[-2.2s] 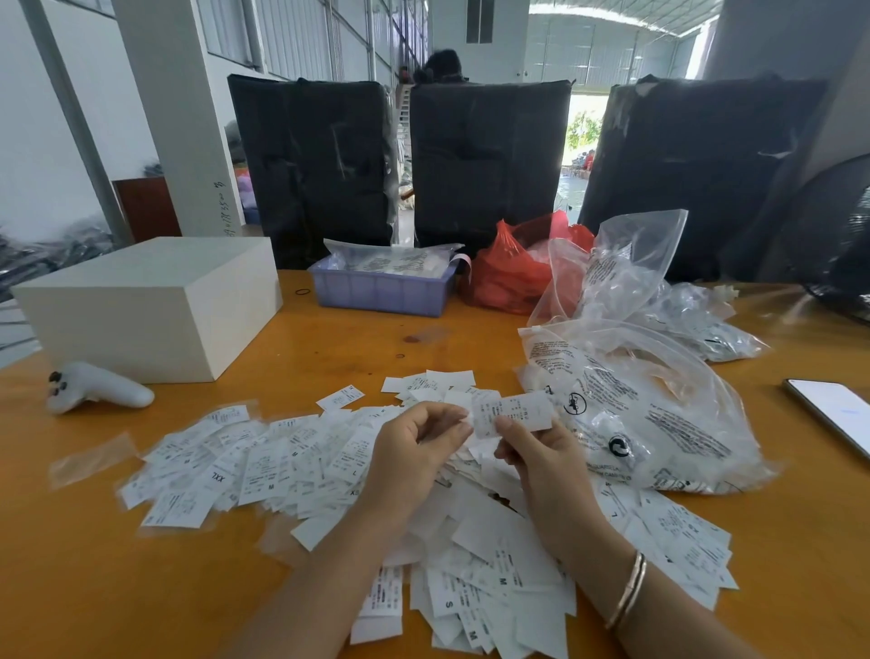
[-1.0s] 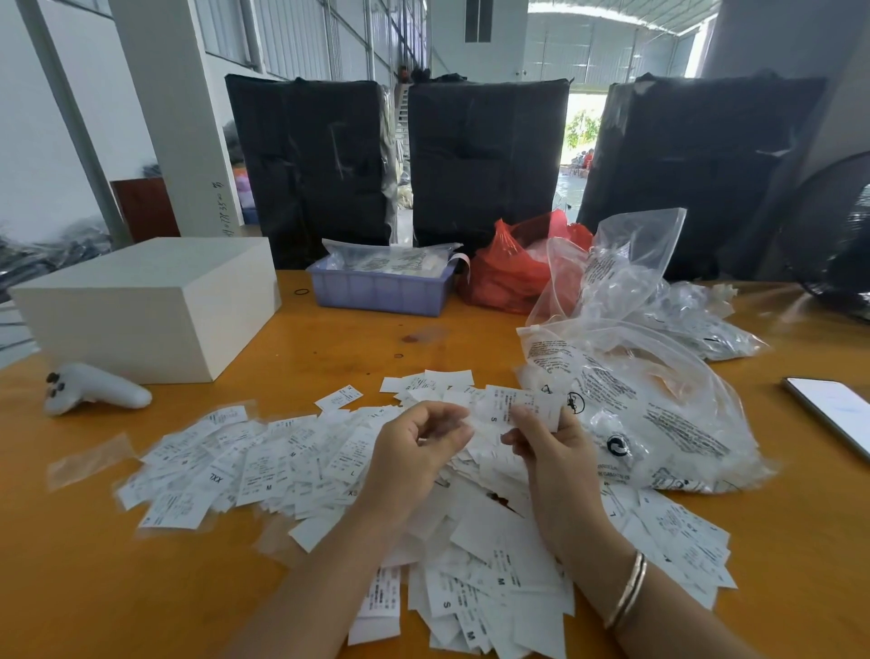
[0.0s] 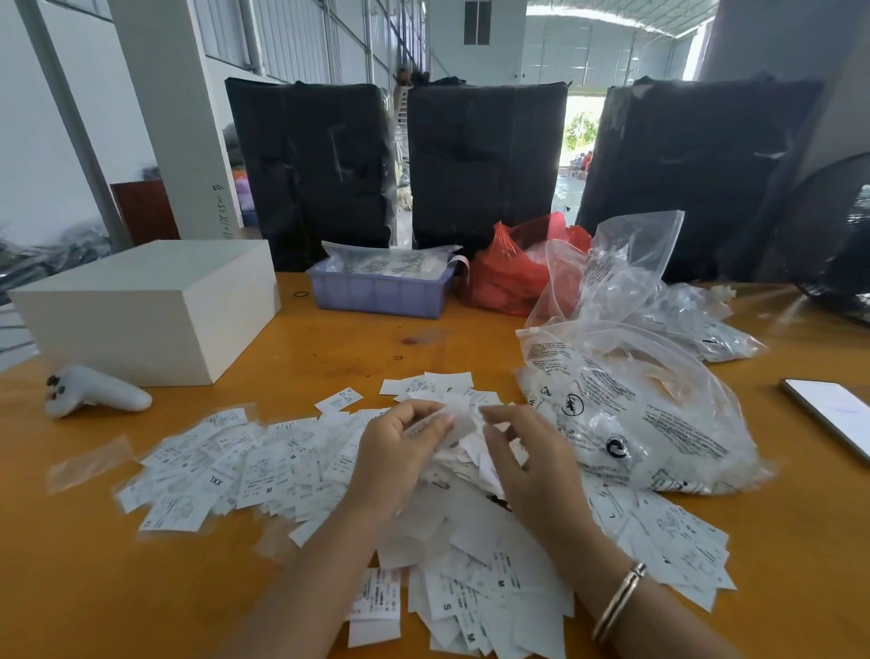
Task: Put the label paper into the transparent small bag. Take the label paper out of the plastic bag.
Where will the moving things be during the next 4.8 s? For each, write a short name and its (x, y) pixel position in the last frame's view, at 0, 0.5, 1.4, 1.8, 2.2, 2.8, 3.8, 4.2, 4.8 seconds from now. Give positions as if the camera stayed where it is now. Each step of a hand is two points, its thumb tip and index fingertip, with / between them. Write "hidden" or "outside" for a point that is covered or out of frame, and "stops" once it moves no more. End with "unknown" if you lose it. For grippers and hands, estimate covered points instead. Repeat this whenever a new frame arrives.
white printed label: (446, 423) (390, 430) hidden hidden hidden hidden hidden hidden hidden
small transparent bag: (442, 424) (387, 430) hidden hidden hidden hidden hidden hidden hidden
small transparent bag: hidden hidden (478, 431) (434, 424) stops
white printed label: hidden hidden hidden hidden hidden hidden hidden (513, 445) (524, 430)
left hand: (452, 409)/(451, 410) (391, 418)/(390, 406) (462, 404)/(479, 413) (432, 416)/(437, 414) (438, 425)/(440, 408) (447, 430)/(444, 402) stops
right hand: (483, 425)/(475, 413) (604, 399)/(614, 412) (492, 426)/(479, 463) (529, 417)/(515, 409) (504, 438)/(505, 430) (526, 437)/(541, 466) (497, 422)/(501, 444) (505, 407)/(500, 429) (533, 394)/(523, 410)

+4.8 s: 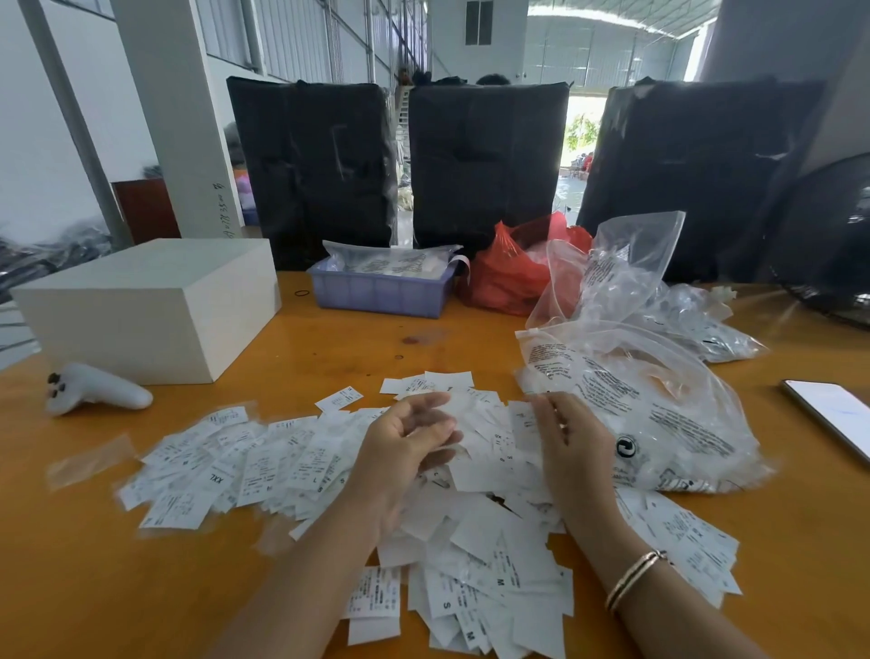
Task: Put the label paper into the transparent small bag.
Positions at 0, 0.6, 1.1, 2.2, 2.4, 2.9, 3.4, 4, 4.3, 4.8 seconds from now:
small transparent bag: (435, 424) (439, 423) (444, 425) (447, 427) (447, 428) (454, 430) (439, 412) (436, 411) (443, 416) (463, 436)
white printed label: (525, 429) (515, 439) (509, 440) (510, 441) (506, 446) (493, 459) (510, 400) (502, 413) (492, 426) (477, 439)
left hand: (449, 423)/(448, 397) (450, 428)/(455, 395) (458, 421)/(464, 404) (467, 432)/(470, 405) (469, 433)/(472, 404) (483, 438)/(479, 413) (447, 408)/(449, 395) (435, 390)/(458, 393) (444, 396)/(466, 403) (473, 435)/(476, 415)
right hand: (534, 394)/(524, 410) (508, 406)/(508, 427) (513, 408)/(504, 422) (513, 408)/(503, 415) (505, 414)/(496, 425) (482, 426)/(476, 442) (513, 412)/(507, 414) (509, 421)/(500, 425) (499, 432)/(490, 434) (500, 424)/(506, 412)

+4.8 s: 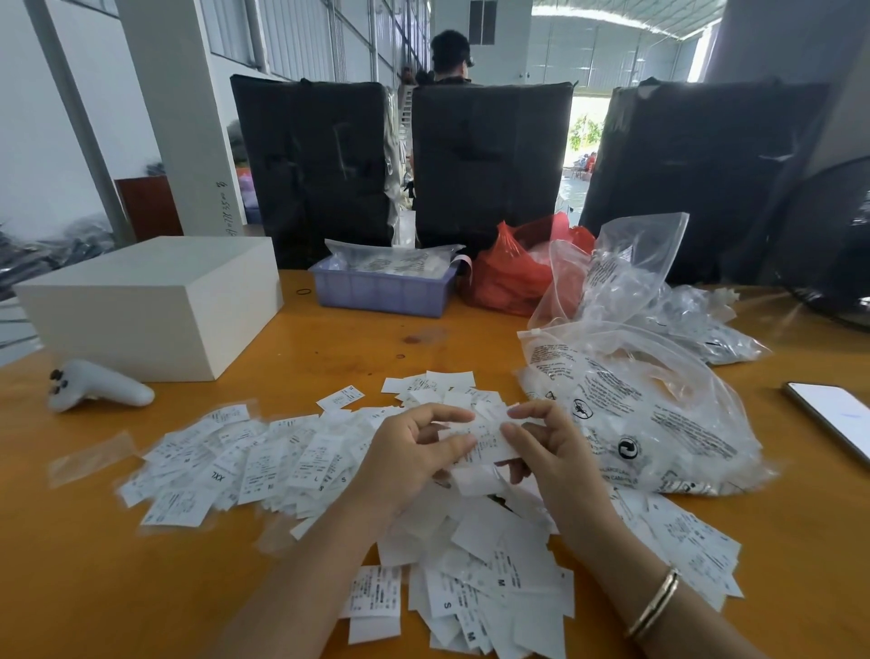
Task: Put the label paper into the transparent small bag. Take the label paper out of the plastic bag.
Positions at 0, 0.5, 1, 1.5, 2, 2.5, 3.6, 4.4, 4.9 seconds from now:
small transparent bag: (465, 436) (435, 410) hidden hidden hidden hidden hidden hidden hidden
white printed label: (478, 439) (439, 410) hidden hidden hidden hidden hidden hidden hidden
small transparent bag: hidden hidden hidden hidden (597, 363) (485, 436) (440, 411) (436, 416) (453, 420)
left hand: (475, 435)/(478, 415) (438, 408)/(440, 397) (370, 408)/(372, 384) (438, 430)/(448, 429) (444, 430)/(457, 426) (487, 421)/(488, 432) (427, 428)/(442, 397) (435, 420)/(436, 401) (447, 414)/(460, 409)
right hand: (502, 425)/(508, 412) (496, 421)/(486, 402) (628, 353)/(611, 334) (596, 395)/(601, 404) (603, 352)/(595, 356) (491, 431)/(491, 447) (509, 436)/(513, 433) (512, 420)/(492, 409) (513, 419)/(513, 405)

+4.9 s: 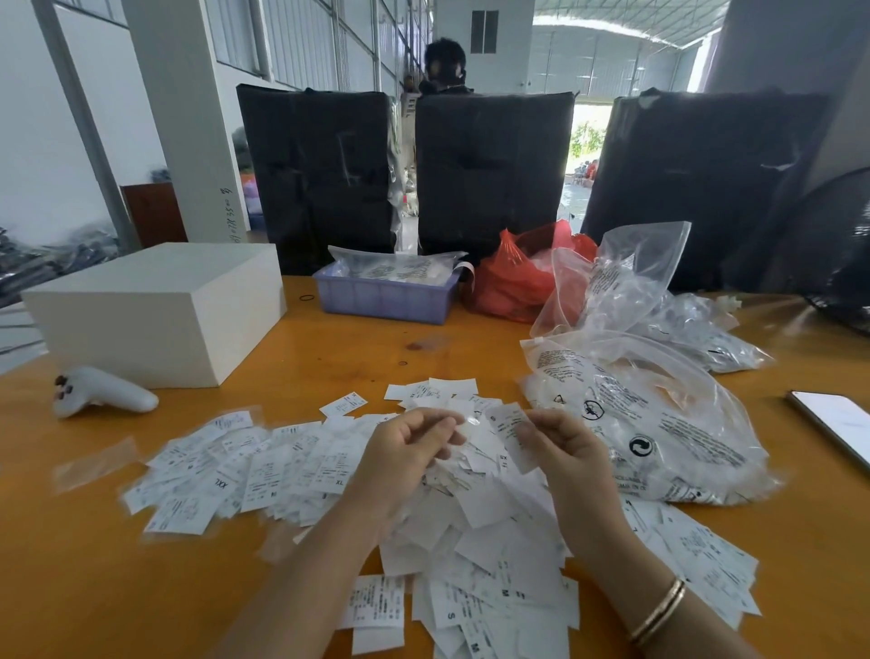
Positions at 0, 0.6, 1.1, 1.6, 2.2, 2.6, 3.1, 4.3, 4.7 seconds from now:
small transparent bag: (457, 428) (462, 434) (460, 430) (452, 424) (465, 448) (460, 431) (405, 421) hidden hidden
white printed label: (513, 435) (515, 431) (515, 431) (505, 442) (487, 461) (464, 436) (405, 423) hidden hidden
small transparent bag: hidden hidden hidden hidden hidden hidden hidden (550, 370) (474, 443)
left hand: (451, 422)/(464, 417) (475, 448)/(479, 430) (466, 435)/(469, 420) (449, 417)/(455, 407) (471, 437)/(475, 421) (466, 437)/(470, 411) (419, 421)/(423, 407) (442, 409)/(453, 409) (484, 438)/(481, 426)
right hand: (516, 427)/(517, 413) (515, 432)/(504, 417) (513, 432)/(508, 408) (502, 443)/(496, 422) (487, 458)/(475, 425) (479, 452)/(469, 420) (553, 388)/(539, 362) (556, 366)/(541, 371) (482, 428)/(476, 434)

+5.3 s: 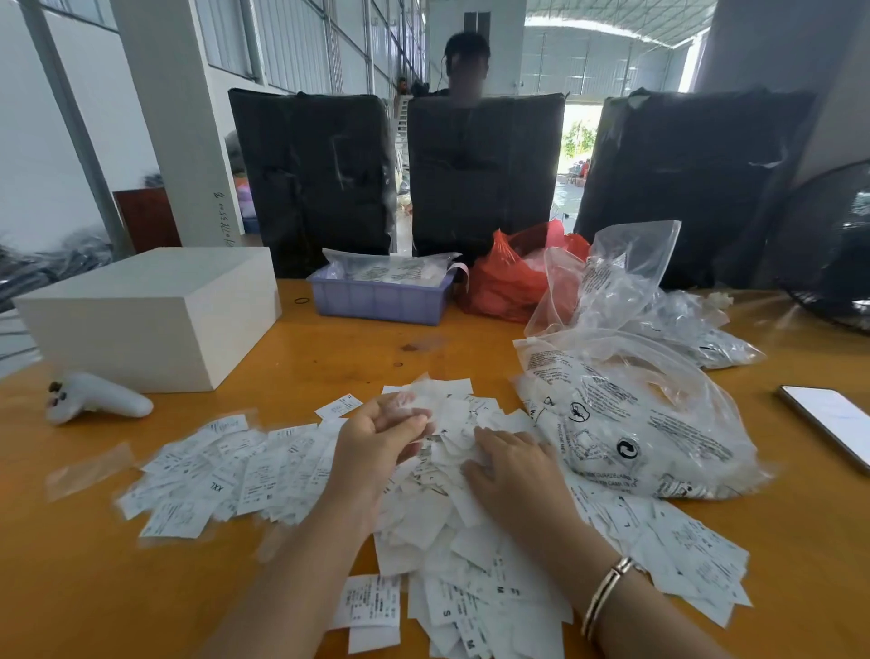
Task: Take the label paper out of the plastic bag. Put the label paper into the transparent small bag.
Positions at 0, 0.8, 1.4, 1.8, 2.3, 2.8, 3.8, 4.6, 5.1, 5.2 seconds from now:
small transparent bag: (406, 404) (424, 414) (437, 419) (437, 416) (441, 405) (443, 407) (437, 427) stops
white printed label: hidden (481, 435) (502, 405) (505, 403) (504, 397) (497, 405) (483, 426) (495, 424) stops
left hand: (420, 417)/(413, 395) (432, 410)/(427, 404) (449, 428)/(447, 400) (439, 420)/(440, 391) (436, 403)/(455, 396) (440, 408)/(453, 398) (449, 416)/(455, 404) (446, 417)/(439, 398) (454, 422)/(446, 400) (456, 424)/(446, 401)
right hand: (473, 450)/(471, 430) (474, 428)/(469, 432) (507, 420)/(513, 405) (508, 415)/(525, 420) (511, 403)/(521, 407) (505, 408)/(516, 412) (490, 434)/(488, 425) (498, 432)/(492, 423) stops

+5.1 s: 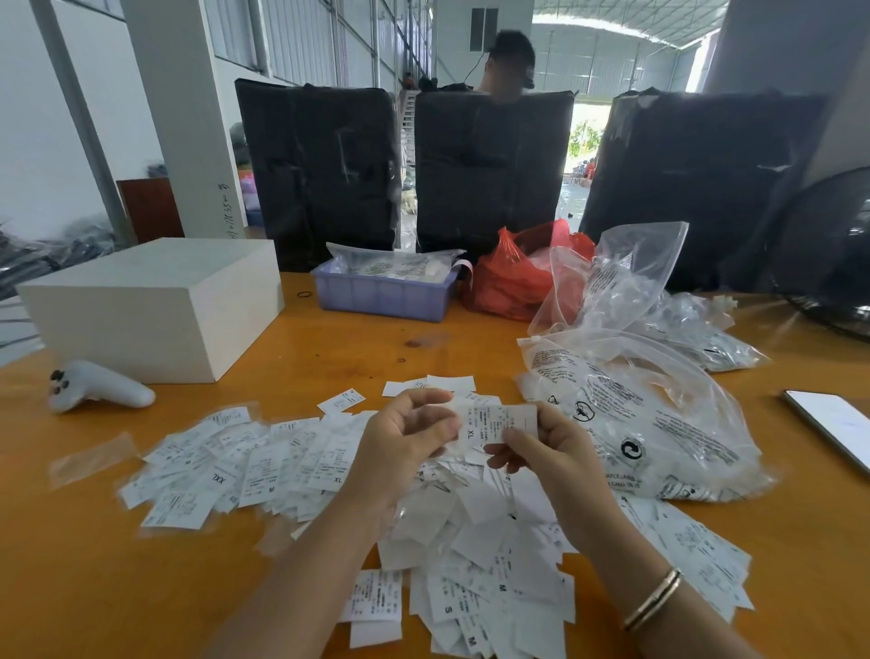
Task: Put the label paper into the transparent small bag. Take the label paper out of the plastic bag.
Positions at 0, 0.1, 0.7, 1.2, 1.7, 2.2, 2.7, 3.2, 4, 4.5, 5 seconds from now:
small transparent bag: (440, 420) (440, 423) (458, 422) (443, 427) (391, 415) (390, 428) hidden hidden hidden hidden hidden
white printed label: (499, 424) (499, 426) (474, 421) (447, 427) (391, 416) (390, 428) hidden hidden hidden hidden hidden
small transparent bag: hidden hidden hidden hidden hidden hidden (603, 370) (476, 417) (423, 412) (421, 416) (441, 413)
left hand: (459, 419)/(452, 397) (461, 422)/(452, 398) (468, 428)/(462, 409) (462, 414)/(463, 413) (394, 410)/(398, 399) (398, 417)/(396, 409) (407, 414)/(409, 405) (452, 401)/(470, 399) (419, 411)/(417, 392) (413, 407)/(421, 390) (440, 421)/(442, 394)
right hand: (502, 434)/(494, 424) (502, 434)/(494, 424) (496, 422)/(497, 401) (471, 440)/(462, 396) (612, 350)/(594, 334) (597, 406)/(594, 410) (600, 357)/(598, 364) (494, 406)/(487, 409) (513, 408)/(492, 418) (487, 414)/(488, 438) (524, 414)/(505, 411)

